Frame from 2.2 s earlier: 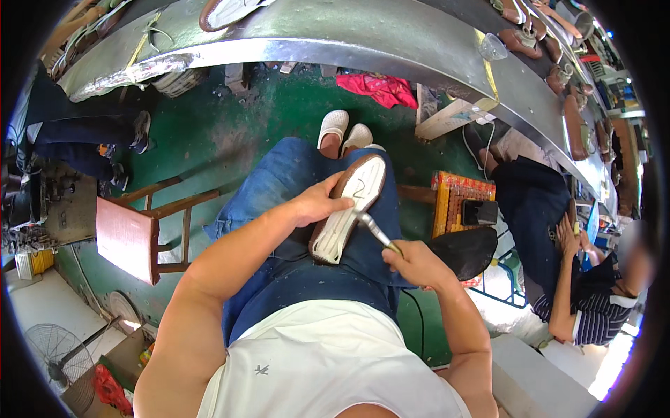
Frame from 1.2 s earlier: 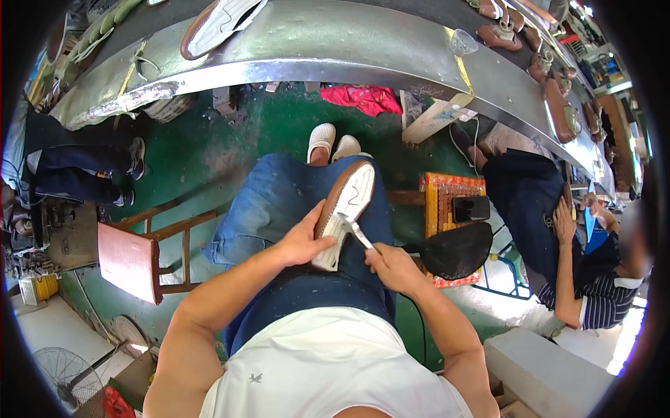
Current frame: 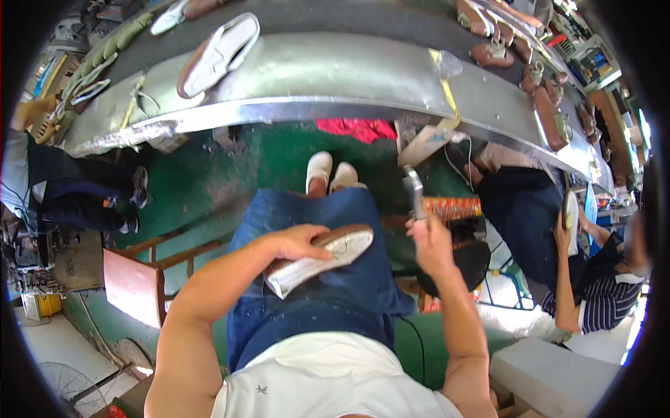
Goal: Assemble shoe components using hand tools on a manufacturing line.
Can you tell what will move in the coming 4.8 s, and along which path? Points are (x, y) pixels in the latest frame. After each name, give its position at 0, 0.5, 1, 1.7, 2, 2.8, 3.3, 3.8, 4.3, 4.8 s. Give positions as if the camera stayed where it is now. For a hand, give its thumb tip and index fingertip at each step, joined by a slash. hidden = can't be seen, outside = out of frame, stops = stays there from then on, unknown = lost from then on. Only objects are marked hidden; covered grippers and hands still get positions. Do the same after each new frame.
metal lasting pliers: (416, 194) (477, 92) (478, 93) (476, 92) (485, 92) (301, 258) (299, 236) (288, 212) (303, 219) (337, 282)
brown leather shoe on a last: (318, 258) (334, 13) (337, 8) (327, 16) stops
brown leather shoe on a last: (219, 55) (219, 55) (213, 68) (201, 100) (265, 235) (286, 259) (288, 254) (290, 252) (289, 246) (317, 251)
left hand: (331, 261)/(334, 241) (347, 30)/(338, 5) (316, 10)/(329, 0) (209, 63)/(218, 32) (239, 215)/(227, 171) (260, 235)/(261, 203) (263, 221)/(266, 203) (262, 214)/(264, 197) (255, 228)/(255, 211) (284, 269)/(296, 237)
right hand: (417, 221)/(419, 216) (478, 102)/(491, 100) (476, 103)/(489, 102) (475, 102)/(488, 101) (477, 108)/(487, 108) (302, 277)/(298, 280) (303, 254)/(311, 246) (288, 239)/(297, 236) (293, 247)/(311, 243) (327, 275)/(326, 259)

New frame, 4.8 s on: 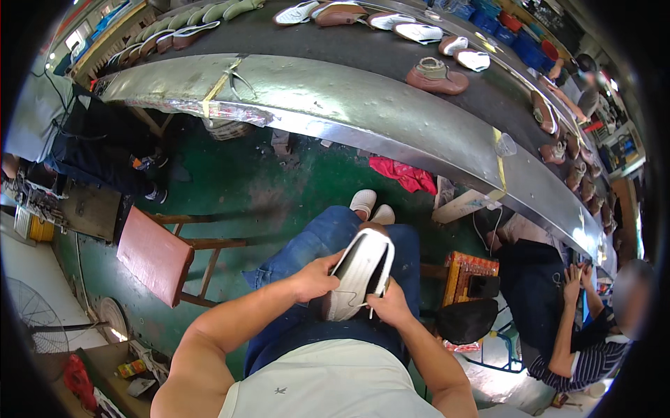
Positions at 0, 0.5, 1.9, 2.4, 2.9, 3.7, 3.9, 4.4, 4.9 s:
metal lasting pliers: (375, 303) (405, 303) (402, 295) (404, 268) (388, 290) (417, 296) (427, 297) (400, 290) (391, 278)
brown leather shoe on a last: (358, 273) (381, 285) (381, 283) (380, 281) (380, 282) (386, 271) (399, 263) (371, 278) (367, 280)
left hand: (336, 280)/(353, 254) (360, 305)/(374, 274) (374, 287)/(388, 269) (377, 294)/(392, 271) (358, 288)/(355, 269) (355, 293)/(367, 250) (396, 274)/(403, 222) (370, 248)/(377, 255) (364, 255)/(371, 256)
right hand: (369, 294)/(370, 281) (408, 322)/(411, 308) (407, 310)/(413, 304) (405, 287)/(407, 282) (394, 301)/(396, 299) (413, 311)/(406, 311) (423, 311)/(413, 311) (402, 314)/(403, 312) (397, 296)/(405, 296)

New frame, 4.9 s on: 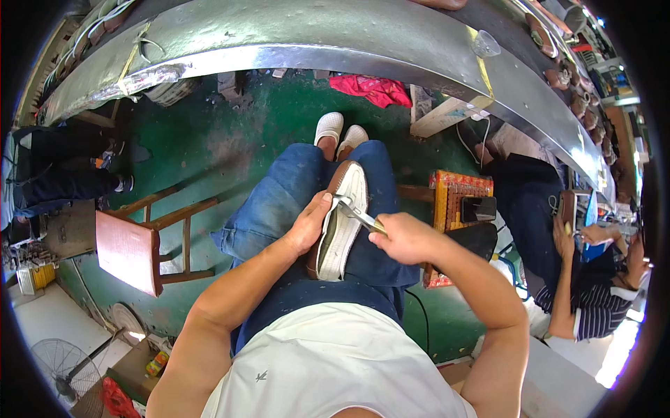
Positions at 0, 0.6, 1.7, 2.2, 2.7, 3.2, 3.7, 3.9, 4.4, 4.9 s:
metal lasting pliers: (362, 217) (368, 222) (376, 196) (375, 246) (373, 251) (366, 265) (370, 262) (377, 240) (397, 243) (402, 235)
brown leather shoe on a last: (338, 222) (344, 216) (344, 220) (346, 220) (350, 223) (348, 222) (353, 223) (352, 220) (349, 218) (352, 231)
left hand: (328, 194)/(339, 192) (351, 196)/(350, 181) (363, 204)/(351, 194) (366, 204)/(358, 193) (362, 222)/(350, 185) (348, 234)/(335, 187) (339, 256)/(326, 206) (341, 256)/(325, 202) (366, 206)/(351, 184) (370, 228)/(366, 199)
right hand: (372, 239)/(383, 237) (361, 240)/(361, 249) (385, 211)/(389, 222) (386, 259)/(389, 261) (383, 269)/(389, 270) (377, 283)/(387, 276) (381, 279)/(389, 278) (382, 271)/(387, 270) (393, 264)/(392, 264) (408, 256)/(415, 250)

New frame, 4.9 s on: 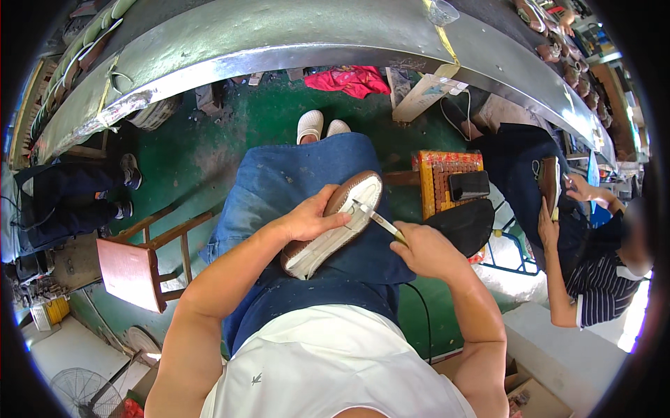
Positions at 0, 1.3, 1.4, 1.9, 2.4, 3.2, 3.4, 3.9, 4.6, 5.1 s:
metal lasting pliers: (382, 222) (391, 220) (387, 226) (376, 226) (371, 222) (405, 216) (379, 204) (467, 121) (496, 50) (496, 52)
brown leather shoe on a last: (332, 225) (334, 222) (331, 222) (334, 222) (334, 219) (337, 227) (334, 229) (330, 217) outside outside
left hand: (349, 219)/(343, 191) (341, 201)/(341, 178) (341, 200)/(340, 178) (342, 202)/(344, 177) (343, 206)/(351, 179) (363, 207)/(352, 195) (360, 213)/(351, 197) (347, 204)/(334, 187) outside outside
right hand: (391, 243)/(399, 236) (389, 229)/(386, 231) (387, 233)/(382, 236) (379, 234)/(370, 245) (371, 240)/(377, 241) (399, 236)/(398, 245) (385, 224)/(390, 226) (465, 143)/(472, 132) (497, 60)/(510, 62) (497, 61)/(510, 62)

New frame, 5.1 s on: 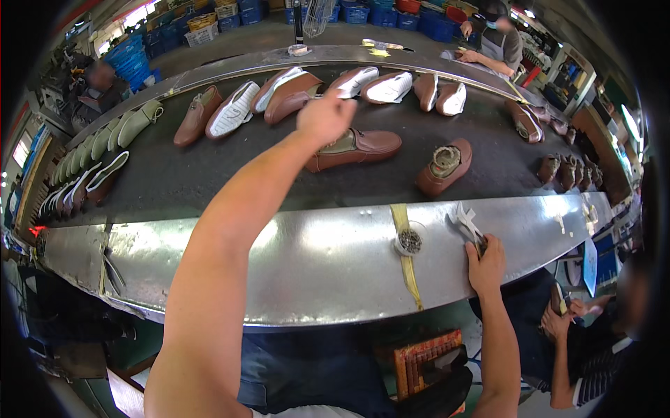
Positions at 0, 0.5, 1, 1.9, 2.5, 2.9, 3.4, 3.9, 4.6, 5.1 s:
metal lasting pliers: (469, 230) (472, 237) (470, 233) (470, 223) (368, 377) (360, 381) outside outside (275, 411) (266, 404)
brown leather shoe on a last: (291, 99) (291, 99) (291, 104) (195, 296) (236, 357) (294, 415) outside outside (259, 416) (257, 415)
brown leather shoe on a last: (274, 87) (274, 87) (268, 97) (158, 264) stops
left hand: (347, 107)/(336, 98) (284, 116)/(261, 110) (281, 124)/(260, 123) (194, 341)/(193, 330) (240, 396)/(231, 372) outside/(286, 397) outside/(270, 389) (243, 415)/(237, 394) (246, 398)/(244, 381) (240, 396)/(238, 379)
right hand: (469, 245)/(484, 236) (471, 252)/(485, 242) (468, 248)/(482, 240) (467, 243)/(484, 236) (366, 389)/(359, 382) (352, 390)/(349, 391) outside outside outside/(291, 415) outside/(276, 415)

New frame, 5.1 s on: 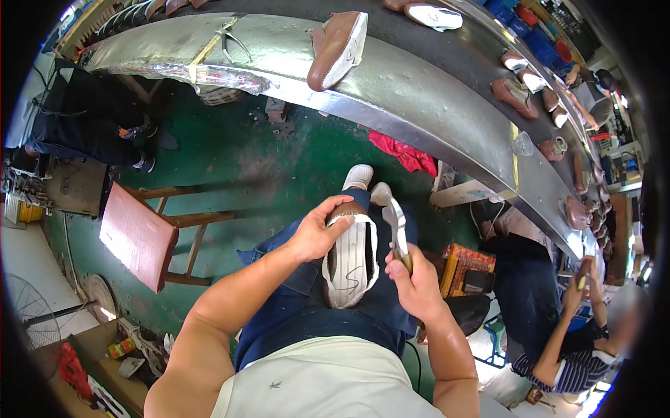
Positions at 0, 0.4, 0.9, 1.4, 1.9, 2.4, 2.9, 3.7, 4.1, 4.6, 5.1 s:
metal lasting pliers: (397, 230) (427, 241) (427, 346) (424, 255) (390, 296) (411, 299) (384, 309) (374, 300) (400, 285) (418, 284) (399, 276)
brown leather shoe on a last: (350, 256) (372, 278) (377, 318) (388, 278) (372, 269) (382, 277) (384, 277) (379, 270) (387, 276) stops
left hand: (352, 221)/(353, 202) (368, 307)/(387, 277) (370, 344)/(391, 327) (372, 304)/(376, 250) (360, 256)/(364, 256) (360, 305)/(364, 258) (359, 308)/(363, 258) (358, 261)/(358, 251) (370, 279)/(374, 257) (370, 287)/(386, 269) (368, 293)/(383, 272)
right hand: (392, 261)/(394, 251) (399, 275)/(406, 255) (386, 333)/(411, 316) (388, 297)/(414, 255) (380, 286)/(384, 277) (411, 318)/(416, 305) (401, 325)/(401, 312) (380, 323)/(387, 309) (410, 304)/(416, 287) (416, 303)/(417, 301) (401, 293)/(406, 295)

